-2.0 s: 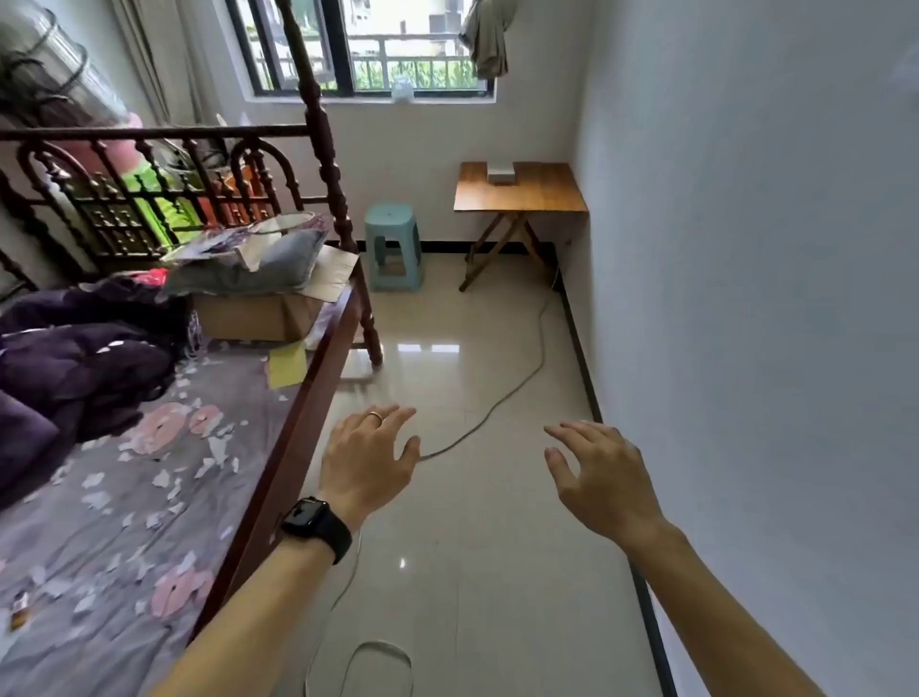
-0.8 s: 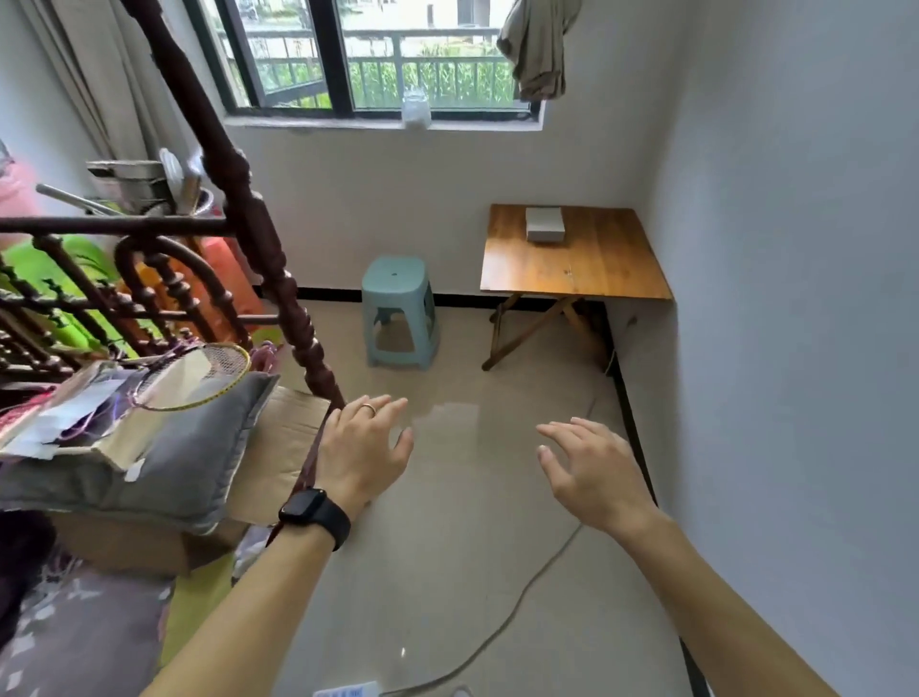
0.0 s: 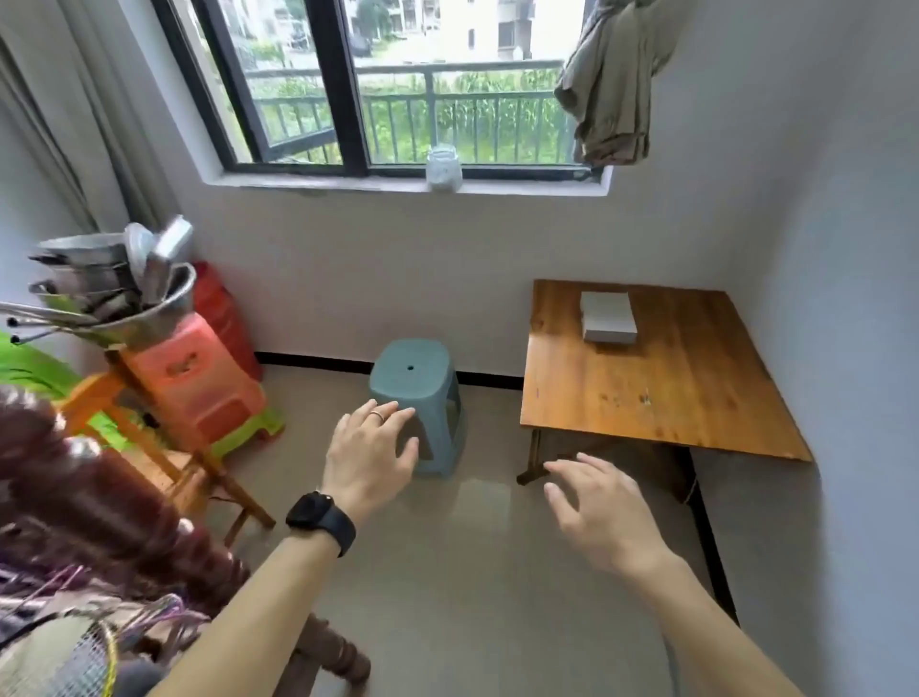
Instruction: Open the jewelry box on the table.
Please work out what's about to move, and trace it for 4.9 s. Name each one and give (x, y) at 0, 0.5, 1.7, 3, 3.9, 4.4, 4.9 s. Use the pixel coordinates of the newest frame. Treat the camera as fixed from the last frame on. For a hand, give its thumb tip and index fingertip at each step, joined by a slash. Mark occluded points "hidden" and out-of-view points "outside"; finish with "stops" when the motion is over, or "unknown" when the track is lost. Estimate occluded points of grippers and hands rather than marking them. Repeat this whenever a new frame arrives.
grey jewelry box: (607, 316) (607, 316) (607, 316) (602, 315) (562, 321) stops
left hand: (413, 437)/(407, 406) (431, 303)/(429, 287) (571, 277)/(583, 279) (602, 304)/(616, 303) (541, 325)/(562, 319) stops
right hand: (550, 482)/(545, 460) (520, 318)/(520, 313) (603, 289)/(610, 295) (591, 320)/(612, 325) (539, 324)/(565, 334) stops

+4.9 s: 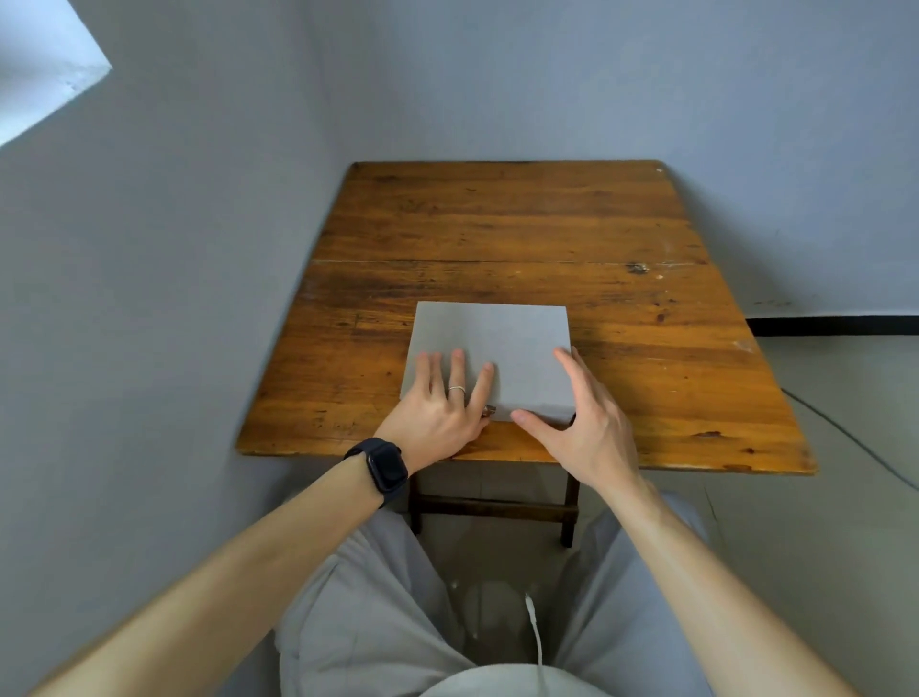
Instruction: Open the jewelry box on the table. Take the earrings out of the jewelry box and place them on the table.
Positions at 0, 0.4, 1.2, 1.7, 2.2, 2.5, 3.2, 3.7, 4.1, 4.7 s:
grey jewelry box: (490, 361) (492, 359) (489, 361) (490, 337) (480, 262) (474, 247) (473, 245) (475, 257) (474, 253) (473, 250)
left hand: (482, 416)/(478, 363) (481, 404)/(482, 356) (459, 405)/(430, 345) (443, 272)/(407, 259) (411, 191)/(404, 185) (415, 180)/(409, 174) (414, 226)/(404, 220) (428, 282)/(404, 258) stops
right hand: (516, 414)/(560, 349) (516, 414)/(562, 347) (517, 415)/(569, 342) (517, 399)/(565, 331) (509, 336)/(549, 280) (498, 322)/(542, 270) (497, 309)/(537, 264) (442, 191)/(449, 187) (426, 176)/(433, 195) (427, 128)/(428, 136)

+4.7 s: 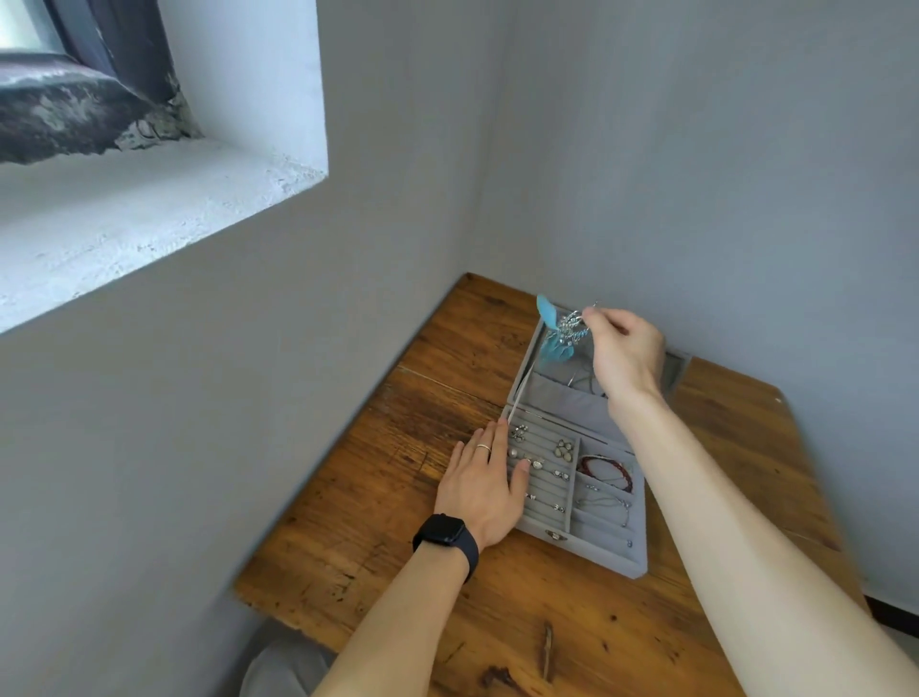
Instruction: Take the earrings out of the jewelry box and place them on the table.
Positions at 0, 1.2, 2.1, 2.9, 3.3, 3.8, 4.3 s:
turquoise feather earring: (554, 319) outside outside (333, 659) (351, 640) outside (328, 628)
turquoise feather earring: (563, 341) outside outside outside (408, 629) outside (367, 636)
left hand: (521, 457)/(499, 415) (585, 693)/(599, 673) (489, 635)/(491, 593) (385, 595)/(393, 566) (387, 574)/(399, 542) outside/(332, 654) (373, 558)/(379, 530)
right hand: (588, 307)/(585, 314) (613, 692)/(607, 682) (591, 666)/(584, 657) (404, 611)/(404, 614) (413, 559)/(409, 561) outside (387, 552)/(382, 558)

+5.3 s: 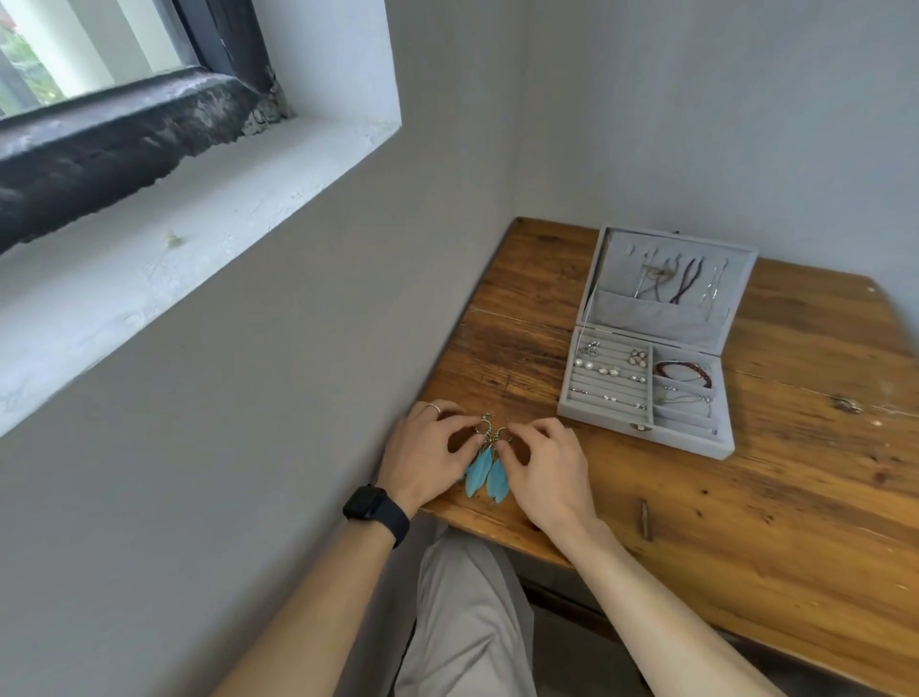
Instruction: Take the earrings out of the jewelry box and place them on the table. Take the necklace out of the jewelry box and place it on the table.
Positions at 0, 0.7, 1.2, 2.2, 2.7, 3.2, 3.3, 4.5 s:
turquoise feather earring: (480, 463) (474, 467) (460, 449) hidden hidden hidden hidden (441, 454)
left hand: (480, 432)/(479, 416) (480, 438)/(474, 417) (455, 457)/(461, 422) (576, 360)/(582, 327) (609, 280)/(580, 236) (600, 271)/(597, 231) (600, 269)/(599, 233) (814, 328)/(790, 324)
right hand: (504, 439)/(511, 420) (503, 449)/(516, 428) (489, 454)/(505, 426) (650, 375)/(650, 346) (670, 266)/(663, 251) (668, 262)/(658, 252) (672, 265)/(658, 251) (794, 310)/(819, 284)

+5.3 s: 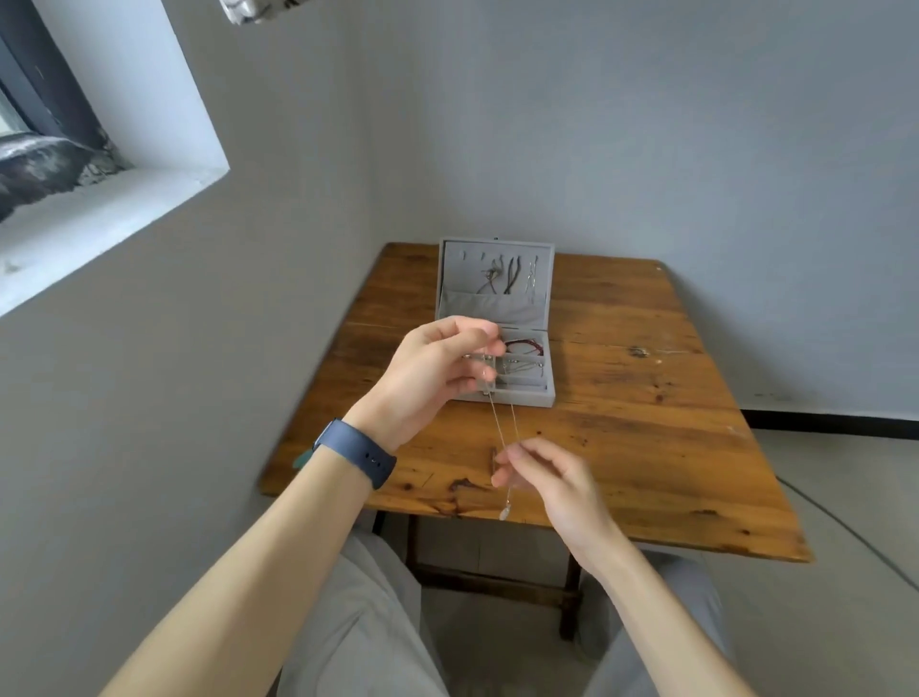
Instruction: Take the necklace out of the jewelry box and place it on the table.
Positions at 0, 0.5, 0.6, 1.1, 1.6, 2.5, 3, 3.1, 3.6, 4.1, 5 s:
thin necklace with small pendant: (504, 435) (486, 432) (485, 436) (495, 445) (612, 452) (655, 457) (673, 453) stops
left hand: (491, 332)/(499, 334) (447, 339)/(455, 340) (443, 350)/(450, 349) (447, 363)/(455, 357) (585, 347)/(585, 349) (650, 372)/(655, 373) (647, 383)/(652, 370) (638, 391)/(644, 373) (550, 377)/(557, 345) (460, 279)/(442, 235) (450, 266)/(432, 231)
right hand: (511, 449)/(496, 460) (527, 512)/(512, 507) (529, 516)/(516, 508) (557, 532)/(545, 515) (655, 523)/(653, 518) (691, 531)/(701, 521) (714, 524)/(718, 506) (707, 504)/(710, 487) (598, 373)/(594, 355) (521, 278)/(519, 266) (516, 194)/(515, 204)

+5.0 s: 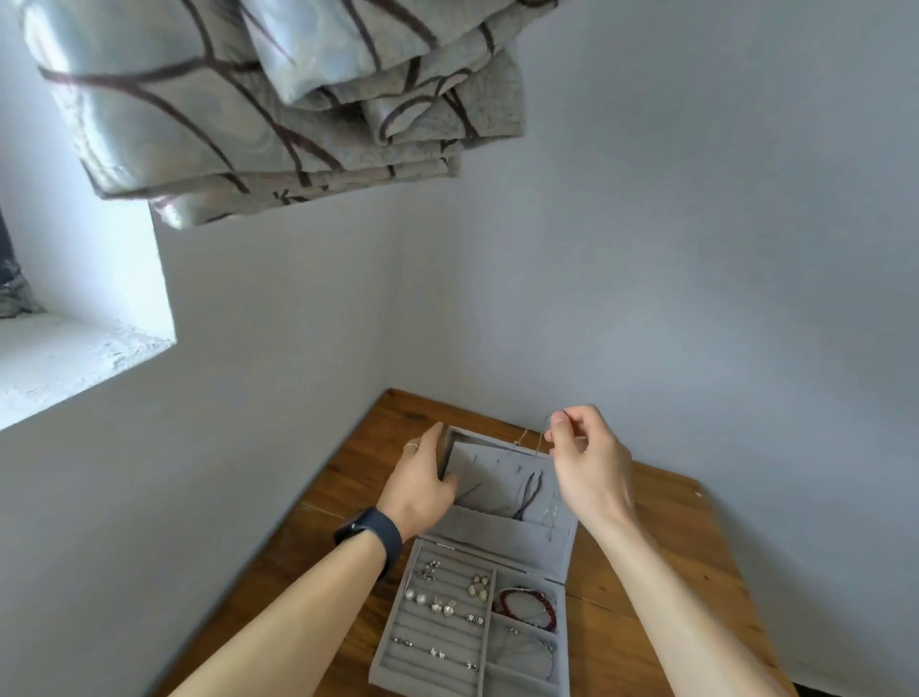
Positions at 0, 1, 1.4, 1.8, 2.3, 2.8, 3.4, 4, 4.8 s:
grey jewelry box: (490, 560) (497, 580) stops
long necklace with round white pendant: (528, 443) outside outside outside outside outside outside outside outside
left hand: (454, 473)/(440, 419) (666, 562)/(674, 582) (512, 608)/(517, 635) (492, 640)/(495, 648) (523, 645)/(528, 647) (691, 665)/(677, 683) (763, 665)/(745, 649) (754, 674)/(738, 655) outside/(732, 695)
right hand: (557, 416)/(554, 427) outside outside outside outside outside outside outside outside

